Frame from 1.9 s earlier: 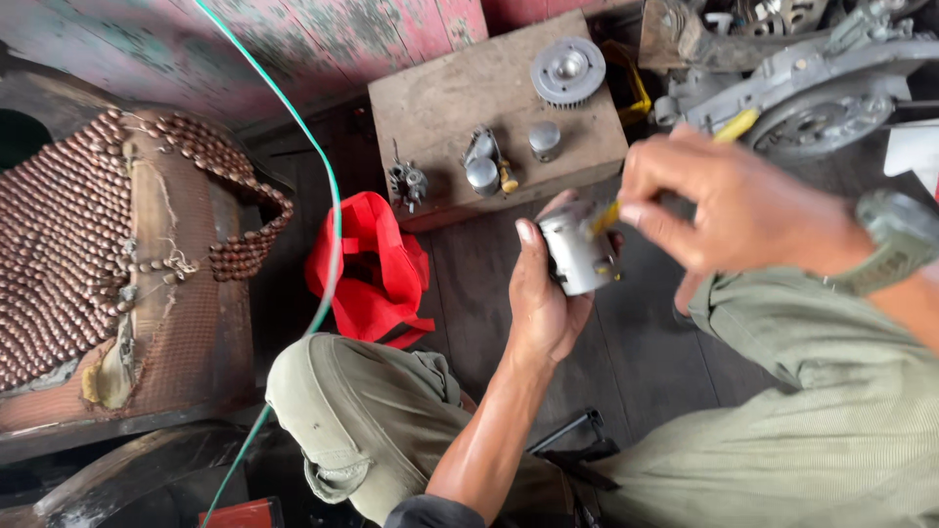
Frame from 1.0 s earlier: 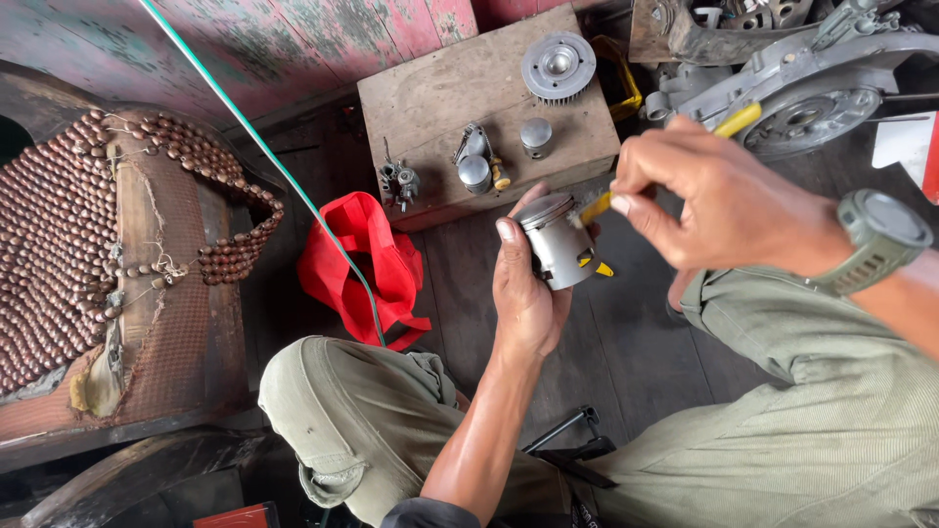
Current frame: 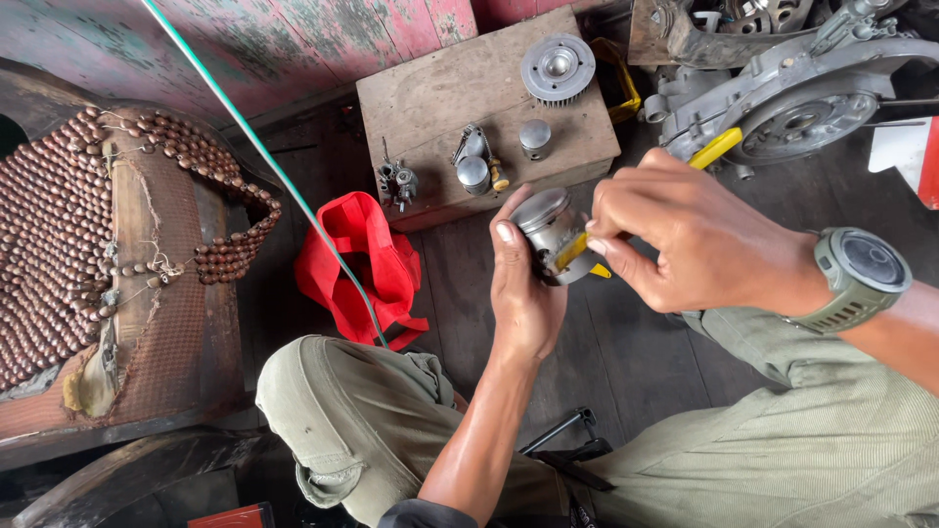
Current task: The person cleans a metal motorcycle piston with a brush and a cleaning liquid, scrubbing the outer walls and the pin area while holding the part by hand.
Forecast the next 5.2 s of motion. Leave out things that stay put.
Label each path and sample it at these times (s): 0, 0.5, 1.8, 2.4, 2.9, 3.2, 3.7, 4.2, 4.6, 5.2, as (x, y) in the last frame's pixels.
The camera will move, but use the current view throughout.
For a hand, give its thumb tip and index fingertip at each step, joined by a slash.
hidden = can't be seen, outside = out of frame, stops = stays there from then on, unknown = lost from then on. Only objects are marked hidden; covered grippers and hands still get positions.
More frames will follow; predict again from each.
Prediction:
yellow-handled brush: (580, 245) (600, 208) (596, 225) (602, 214) (604, 221) (598, 234) (607, 220) (613, 204) (601, 231) (605, 230)
left hand: (501, 232)/(529, 191) (512, 228)/(536, 196) (524, 238)/(541, 185) (528, 240)/(538, 185) (534, 239)/(553, 187) (533, 240)/(556, 188) stops
right hand: (598, 238)/(616, 239) (620, 214)/(637, 209) (618, 225)/(634, 220) (624, 213)/(639, 211) (621, 222)/(635, 217) (618, 230)/(636, 227) (627, 223)/(643, 219) (627, 215)/(642, 212) (621, 227)/(641, 226) (625, 225)/(641, 222)

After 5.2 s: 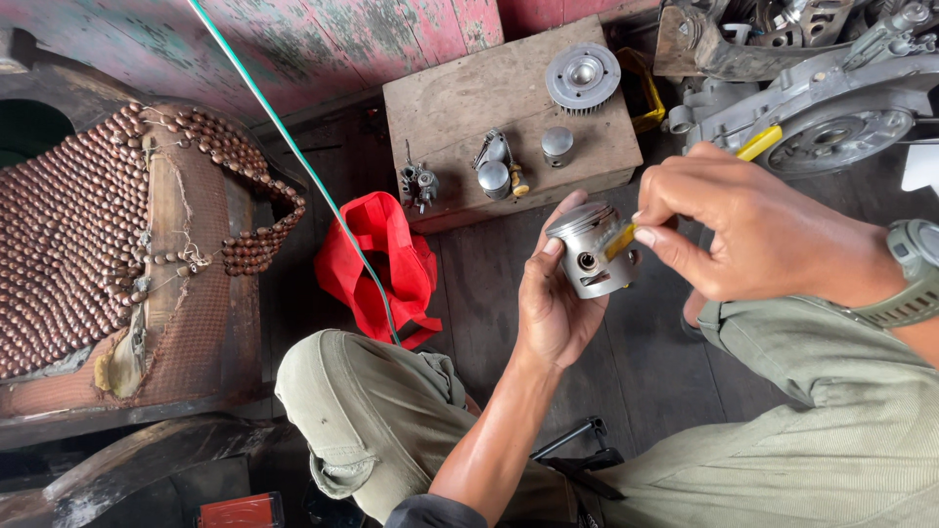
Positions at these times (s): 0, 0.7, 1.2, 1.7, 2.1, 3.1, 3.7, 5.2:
yellow-handled brush: (627, 238) (628, 232) (628, 232) (637, 218) (631, 230) (636, 218) (634, 225) (638, 218)

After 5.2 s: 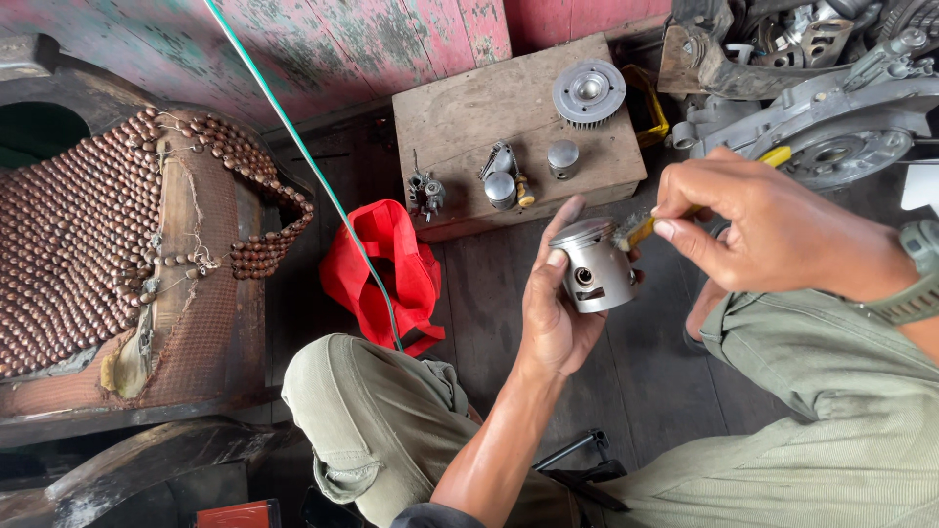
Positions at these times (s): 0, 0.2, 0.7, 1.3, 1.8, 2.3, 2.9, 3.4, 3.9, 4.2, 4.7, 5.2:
silver metal piston: (594, 265) (601, 266) (601, 267) (602, 264) (613, 268) (600, 263) (598, 263) (611, 266) (601, 262) (605, 265) (606, 262) (613, 267)
yellow-handled brush: (646, 227) (641, 237) (642, 244) (649, 231) (645, 240) (651, 229) (649, 229) (639, 254) (651, 229) (652, 230) (639, 251) (647, 242)
left hand: (566, 253)/(581, 199) (572, 254)/(588, 203) (572, 255)/(585, 203) (575, 251)/(598, 203) (580, 254)/(605, 208) (573, 252)/(594, 204) (571, 250)/(595, 205) (579, 252)/(602, 209) (574, 251)/(596, 207) (577, 251)/(600, 209) (577, 251)/(598, 208) (580, 253)/(607, 211)
right hand: (663, 234)/(682, 235) (662, 239)/(677, 238) (659, 248)/(677, 247) (665, 236)/(686, 241) (664, 240)/(684, 246) (669, 234)/(690, 238) (664, 248)/(681, 246) (658, 253)/(680, 255) (668, 241)/(682, 239) (669, 254)/(685, 251) (657, 254)/(676, 256) (664, 248)/(684, 249)

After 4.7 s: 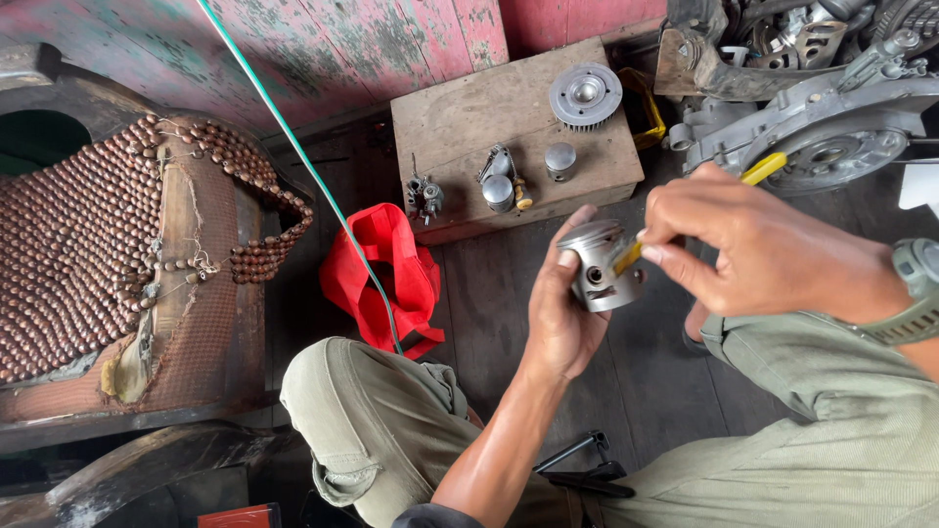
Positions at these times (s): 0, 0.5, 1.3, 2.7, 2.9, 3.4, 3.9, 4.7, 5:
yellow-handled brush: (632, 254) (640, 245) (639, 244) (646, 233) (633, 258) (629, 266) (649, 231) (630, 262) (630, 258)
left hand: (571, 254)/(592, 212) (573, 257)/(601, 214) (566, 253)/(593, 210) (566, 252)/(589, 204) (562, 252)/(596, 209) (565, 248)/(595, 207) (567, 244)/(604, 214) (573, 244)/(606, 215) (567, 238)/(613, 221)

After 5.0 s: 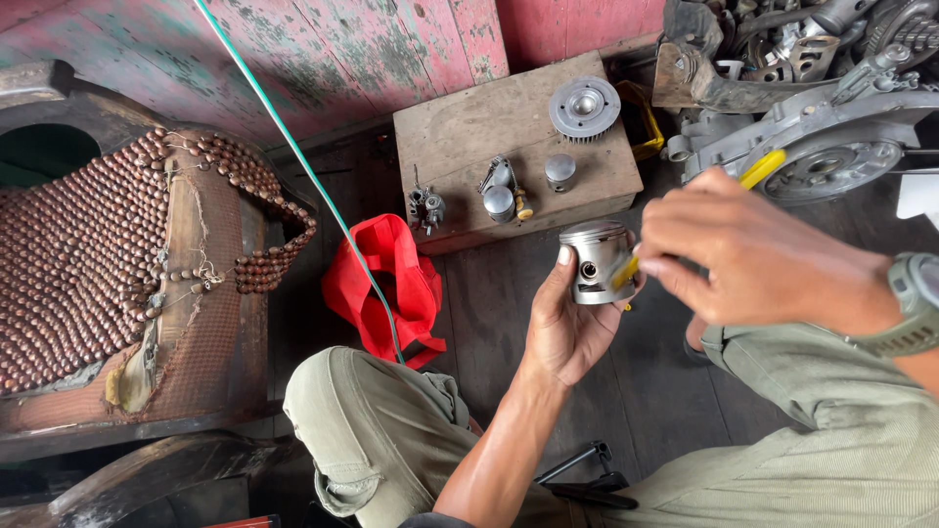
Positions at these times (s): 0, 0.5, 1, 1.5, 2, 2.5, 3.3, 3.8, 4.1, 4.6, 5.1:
yellow-handled brush: (631, 267) (629, 274) (643, 243) (631, 267) (627, 274) (646, 237) (633, 269) (631, 273) (634, 269) (646, 240) (630, 267)
right hand: (651, 279)/(652, 271) (651, 279)/(659, 277) (660, 255)/(667, 252) (652, 274)/(655, 274) (647, 280)/(656, 277) (663, 249)/(668, 249) (653, 271)/(662, 272) (648, 280)/(660, 280) (653, 271)/(663, 274) (659, 256)/(678, 261) (652, 278)/(659, 279)

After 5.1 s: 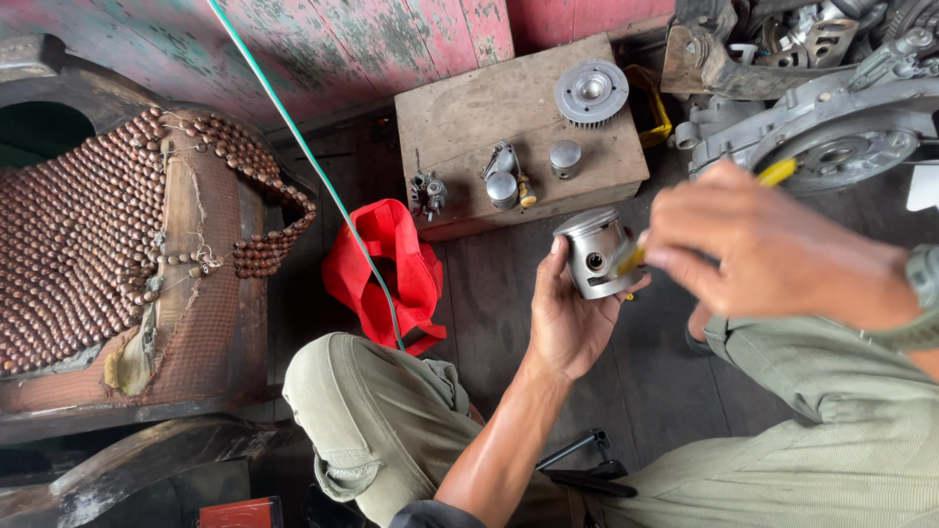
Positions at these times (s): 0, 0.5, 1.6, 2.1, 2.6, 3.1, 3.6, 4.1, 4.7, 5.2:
yellow-handled brush: (635, 257) (617, 283) (619, 266) (623, 266) (645, 227) (629, 250) (646, 218) (624, 250) stops
left hand: (560, 238)/(614, 228) (546, 240)/(589, 220) (565, 252)/(580, 233) (575, 256)/(584, 230) (578, 257)/(584, 233) (568, 254)/(580, 229) (559, 252)/(576, 230) (559, 252)/(593, 220) (562, 255)/(587, 218) (573, 254)/(578, 222)
right hand: (658, 268)/(665, 269) (640, 278)/(663, 291) (640, 258)/(662, 268) (641, 265)/(660, 268) (655, 243)/(672, 244) (647, 250)/(665, 247) (656, 232)/(676, 236) (644, 247)/(664, 249) (642, 246)/(662, 248) (644, 255)/(658, 250)

